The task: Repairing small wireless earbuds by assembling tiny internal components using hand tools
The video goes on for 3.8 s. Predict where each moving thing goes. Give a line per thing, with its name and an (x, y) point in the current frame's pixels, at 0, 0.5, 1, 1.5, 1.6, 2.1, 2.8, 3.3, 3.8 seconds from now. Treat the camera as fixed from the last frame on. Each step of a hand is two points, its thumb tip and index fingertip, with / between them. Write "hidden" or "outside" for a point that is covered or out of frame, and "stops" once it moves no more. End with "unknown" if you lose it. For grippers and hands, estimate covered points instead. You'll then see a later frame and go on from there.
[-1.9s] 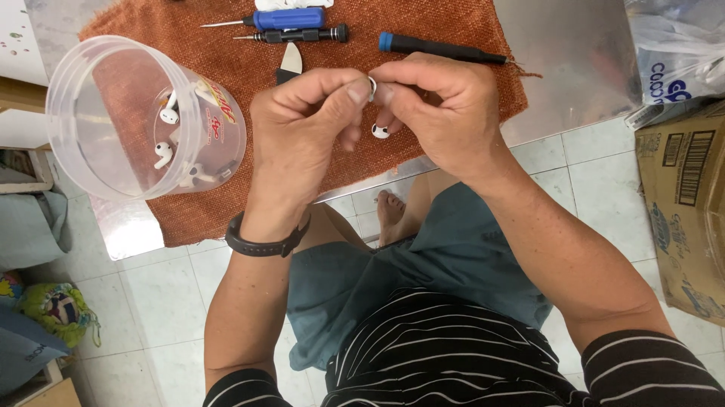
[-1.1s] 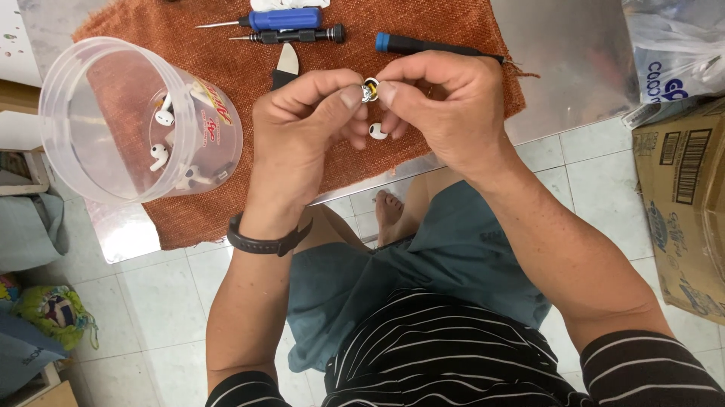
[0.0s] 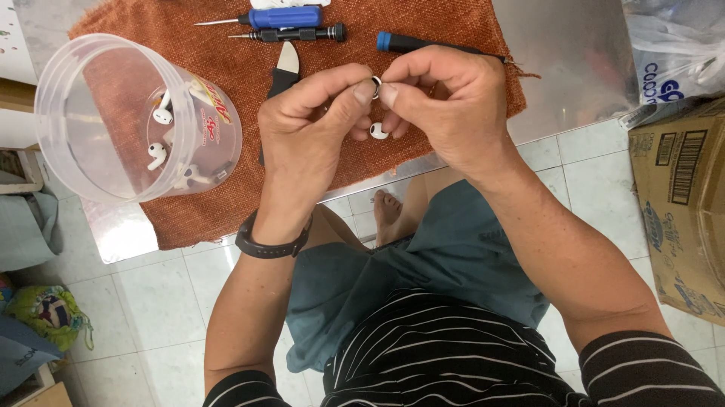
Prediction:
open white earbud housing: (376, 87) (373, 88) (377, 90) (374, 92) (376, 94) (373, 96) (370, 104) (367, 98) (362, 97)
tiny silver button battery: hidden (371, 86) (372, 91) (374, 97) (374, 97) (372, 100) (367, 106) (362, 100) (343, 102)
left hand: (365, 89)/(371, 76) (360, 84)/(372, 73) (362, 93)/(370, 75) (365, 93)/(369, 66) (366, 94)/(376, 81) (375, 118)/(367, 80) (369, 116)/(366, 90) (367, 113)/(360, 83) (349, 106)/(350, 98)
right hand: (382, 86)/(379, 89) (383, 87)/(375, 78) (378, 95)/(377, 88) (384, 87)/(373, 93) (385, 86)/(372, 91) (384, 102)/(385, 91) (377, 104)/(377, 102) (381, 94)/(376, 91) (370, 97)/(365, 93)

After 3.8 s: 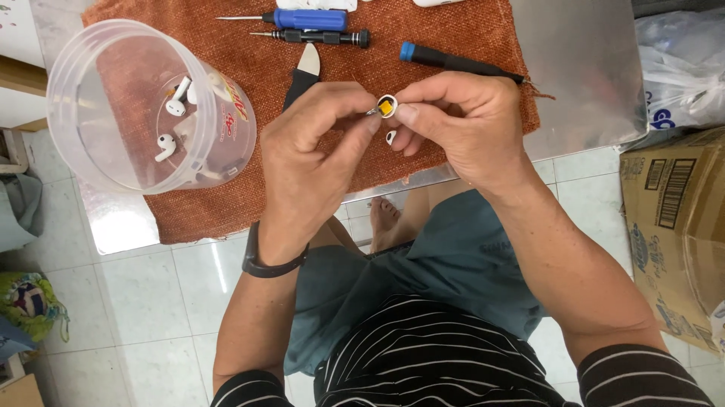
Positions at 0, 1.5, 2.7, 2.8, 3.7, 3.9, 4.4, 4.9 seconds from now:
open white earbud housing: (387, 106) (395, 109) (346, 100) (347, 93) (359, 110) stops
tiny silver button battery: (373, 111) hidden hidden hidden (349, 127) (347, 132) stops
black screwdriver with blue cap: (460, 63) (460, 63) (464, 63) (483, 43) (496, 119) (475, 133) (457, 151) (469, 141)
left hand: (377, 115)/(381, 108) (385, 116)/(386, 98) (342, 106)/(342, 84) (346, 103)/(344, 77) (365, 115)/(362, 105) (360, 125)/(360, 112) (365, 123)/(362, 102) (367, 120)/(364, 105)
right hand: (396, 107)/(391, 103) (405, 104)/(401, 105) (506, 87)/(511, 86) (513, 79)/(513, 74) (422, 126)/(422, 115) (410, 131)/(397, 123) (398, 138)/(395, 128) (408, 128)/(399, 118)

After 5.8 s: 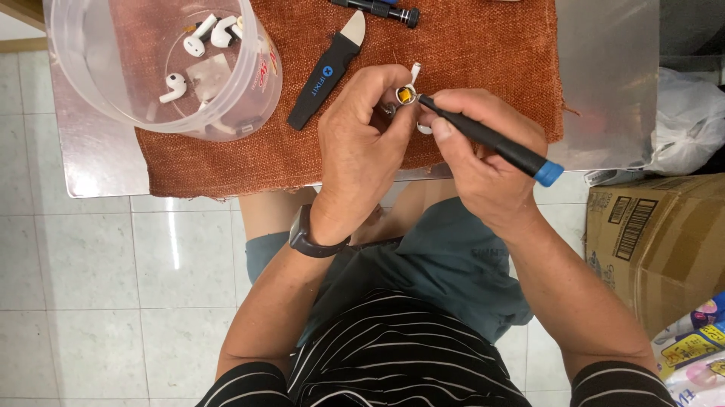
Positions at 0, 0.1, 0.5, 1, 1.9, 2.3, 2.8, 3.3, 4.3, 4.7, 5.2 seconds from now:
open white earbud housing: (407, 93) (406, 94) (405, 91) (405, 91) (407, 92) (407, 93) (405, 94) (404, 94) (405, 92) (417, 110) (421, 111)
black screwdriver with blue cap: (489, 138) (493, 136) (506, 136) (503, 138) (494, 142) (508, 134) (499, 135) (495, 137) (484, 58) (475, 58) (475, 58)
left hand: (405, 106)/(410, 85) (408, 105)/(410, 86) (407, 103)/(409, 88) (410, 101)/(409, 93) (408, 102)/(408, 86) (413, 100)/(410, 89) (413, 100)/(407, 90) (410, 99)/(407, 90) (411, 99)/(413, 86) (422, 118)/(432, 97) (410, 117)/(426, 90)
right hand: (435, 118)/(438, 101) (441, 117)/(441, 100) (451, 117)/(450, 104) (448, 117)/(448, 103) (441, 120)/(443, 105) (456, 115)/(448, 101) (448, 115)/(445, 102) (443, 116)/(442, 103) (473, 70)/(493, 61) (429, 102)/(429, 89) (434, 97)/(437, 105)

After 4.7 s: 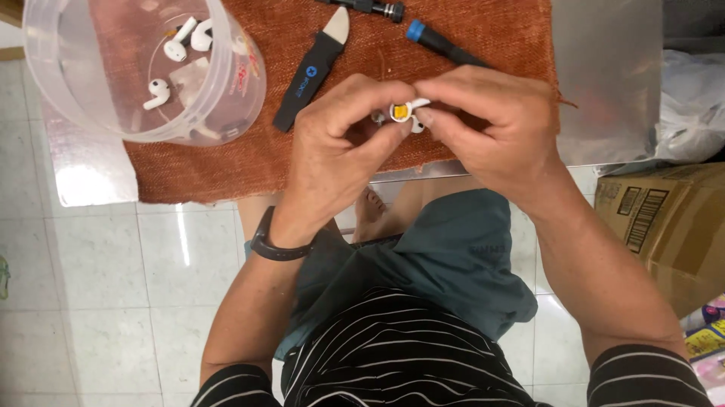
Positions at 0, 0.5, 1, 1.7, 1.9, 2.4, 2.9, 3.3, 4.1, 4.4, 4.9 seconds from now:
open white earbud housing: (403, 111) (408, 111) (410, 105) (419, 96) (427, 95) (423, 91) (428, 98) (425, 91) (420, 84) stops
tiny silver button battery: (377, 116) hidden hidden (396, 114) (404, 112) (398, 99) (406, 112) (408, 100) (408, 79) (406, 78) (413, 80)
left hand: (409, 118)/(417, 98) (397, 118)/(412, 89) (406, 112)/(411, 86) (409, 119)/(420, 77) (419, 117)/(427, 77) (416, 108)/(421, 85) (420, 122)/(421, 74) (418, 114)/(416, 84) (400, 90)/(410, 61) (402, 88)/(406, 63) (406, 89)/(413, 75)
right hand: (417, 102)/(415, 89) (421, 95)/(424, 104) (419, 97)/(421, 102) (426, 95)/(412, 106) (436, 98)/(419, 105) (426, 91)/(414, 94) (432, 97)/(422, 109) (428, 91)/(417, 96) (418, 88)/(411, 83) (418, 93)/(408, 76) (412, 96)/(403, 81)

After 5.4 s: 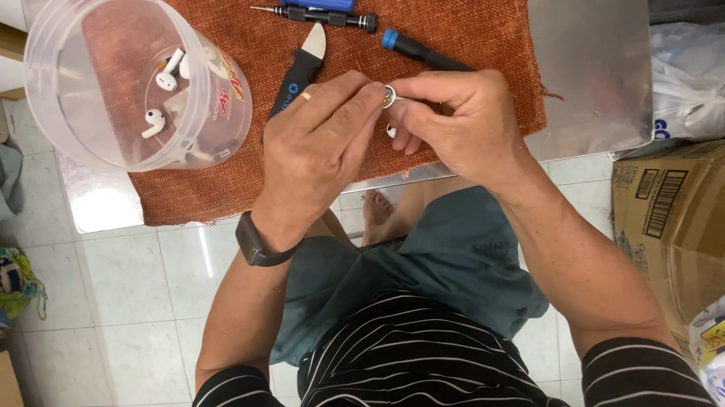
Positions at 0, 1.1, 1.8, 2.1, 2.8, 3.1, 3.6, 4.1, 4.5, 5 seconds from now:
left hand: (377, 99)/(379, 87) (379, 102)/(381, 98) (382, 108)/(382, 87) (381, 105)/(380, 94) (375, 107)/(378, 98) (376, 102)/(380, 96) (382, 108)/(386, 100) (377, 103)/(383, 92) (375, 107)/(384, 111) (374, 103)/(391, 105)
right hand: (389, 103)/(376, 95) (392, 106)/(374, 103) (393, 109)/(375, 106) (392, 107)/(377, 113) (389, 106)/(373, 102) (389, 107)/(376, 106) (395, 102)/(379, 111) (395, 105)/(377, 106) (391, 106)/(377, 102) (389, 107)/(377, 108)

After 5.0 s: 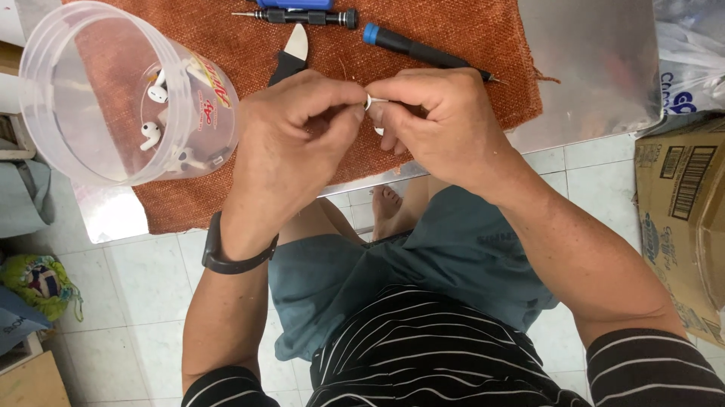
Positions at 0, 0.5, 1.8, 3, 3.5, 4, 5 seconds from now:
tiny silver button battery: hidden hidden (370, 98) (379, 111) (376, 105) (375, 100) hidden
left hand: (355, 103)/(371, 103) (363, 89)/(365, 91) (362, 104)/(372, 75) (372, 121)/(376, 90) (378, 116)/(383, 94) (373, 112)/(372, 81) (379, 107)/(383, 86)
right hand: (373, 105)/(360, 107) (375, 104)/(358, 100) (377, 101)/(371, 115) (387, 108)/(370, 97) (385, 104)/(370, 91) (382, 98)/(368, 95) (385, 94)/(374, 101)

